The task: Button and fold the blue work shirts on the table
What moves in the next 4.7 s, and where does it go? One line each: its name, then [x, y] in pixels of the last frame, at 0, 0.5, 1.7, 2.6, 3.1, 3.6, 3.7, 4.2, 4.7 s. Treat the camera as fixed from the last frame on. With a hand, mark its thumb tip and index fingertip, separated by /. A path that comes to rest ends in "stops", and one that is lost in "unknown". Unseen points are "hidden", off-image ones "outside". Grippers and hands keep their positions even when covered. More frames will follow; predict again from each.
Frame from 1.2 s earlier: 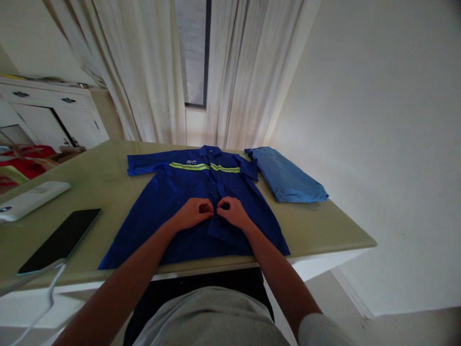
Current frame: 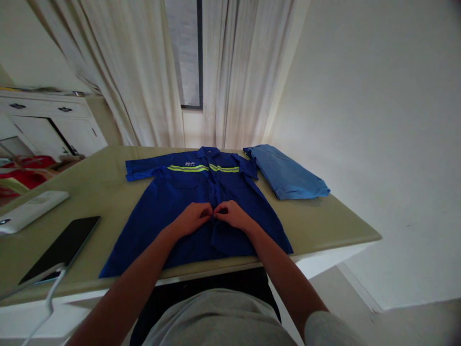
royal blue work shirt with reflective stripe: [203, 197] [203, 197] [204, 197] [202, 198] [202, 197] [204, 200] [205, 205] [202, 219] [197, 228]
left hand: [209, 217]/[210, 218] [209, 218]/[214, 211] [209, 214]/[209, 217] [208, 219]/[207, 217] [213, 215]/[208, 217] [209, 216]/[214, 206] [210, 219]/[214, 211] [217, 187]/[209, 181] [211, 191]/[205, 181]
right hand: [215, 216]/[213, 216] [216, 217]/[214, 215] [215, 217]/[212, 217] [212, 213]/[212, 213] [213, 207]/[215, 209] [207, 283]/[207, 233] [214, 277]/[207, 245] [213, 291]/[204, 268] [241, 228]/[236, 215]

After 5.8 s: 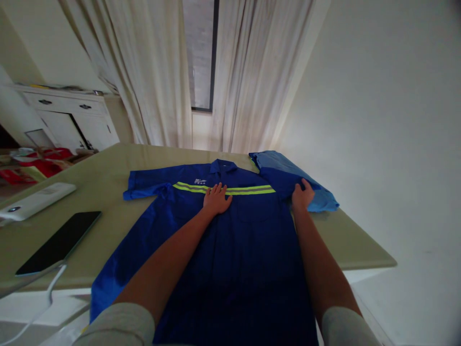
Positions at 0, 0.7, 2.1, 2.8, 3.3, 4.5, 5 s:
royal blue work shirt with reflective stripe: [215, 235] [215, 236] [215, 220] [214, 219] [212, 219] [213, 222] [210, 223]
left hand: [232, 196]/[225, 186] [195, 181]/[191, 179] [217, 173]/[215, 170] [200, 169]/[199, 166] [193, 169]/[197, 170] [188, 170]/[192, 170] [173, 167]/[173, 163]

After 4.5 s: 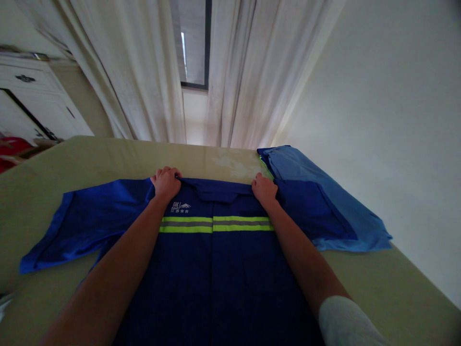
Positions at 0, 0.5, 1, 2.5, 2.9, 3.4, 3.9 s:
royal blue work shirt with reflective stripe: [212, 258] [208, 259] [199, 263] [216, 263] [217, 258] [216, 260] [214, 262]
left hand: [175, 180]/[181, 178] [151, 176]/[151, 168] [91, 190]/[60, 203] [195, 196]/[191, 178] [259, 202]/[259, 190] [243, 172]/[254, 184] [236, 204]/[239, 196]
right hand: [255, 180]/[256, 178] [209, 202]/[204, 193] unknown

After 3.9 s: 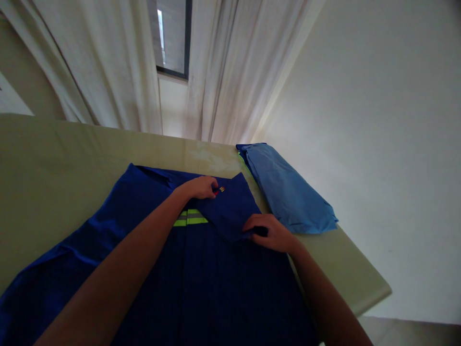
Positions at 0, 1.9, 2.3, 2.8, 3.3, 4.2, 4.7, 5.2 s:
royal blue work shirt with reflective stripe: [189, 255] [186, 301] [189, 218] [190, 250] [190, 271] [184, 286] [323, 275] [294, 187]
left hand: [213, 197]/[217, 189] outside [77, 211]/[73, 202] outside [79, 256]/[75, 253] [136, 229]/[143, 208] [269, 248]/[265, 244] [265, 216]/[270, 212]
right hand: [250, 235]/[243, 234] [352, 296]/[328, 282] [274, 211]/[275, 204] [293, 286]/[281, 251] [268, 229]/[277, 232] [244, 245]/[237, 229] [360, 205]/[365, 202] [227, 179]/[228, 170]

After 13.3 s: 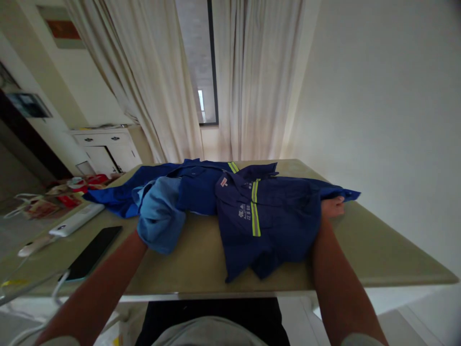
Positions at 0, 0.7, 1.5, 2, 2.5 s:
light blue work shirt: hidden [173, 138] [156, 186] stops
navy work shirt with reflective stripe: hidden [271, 217] [270, 213] [283, 231] [271, 240]

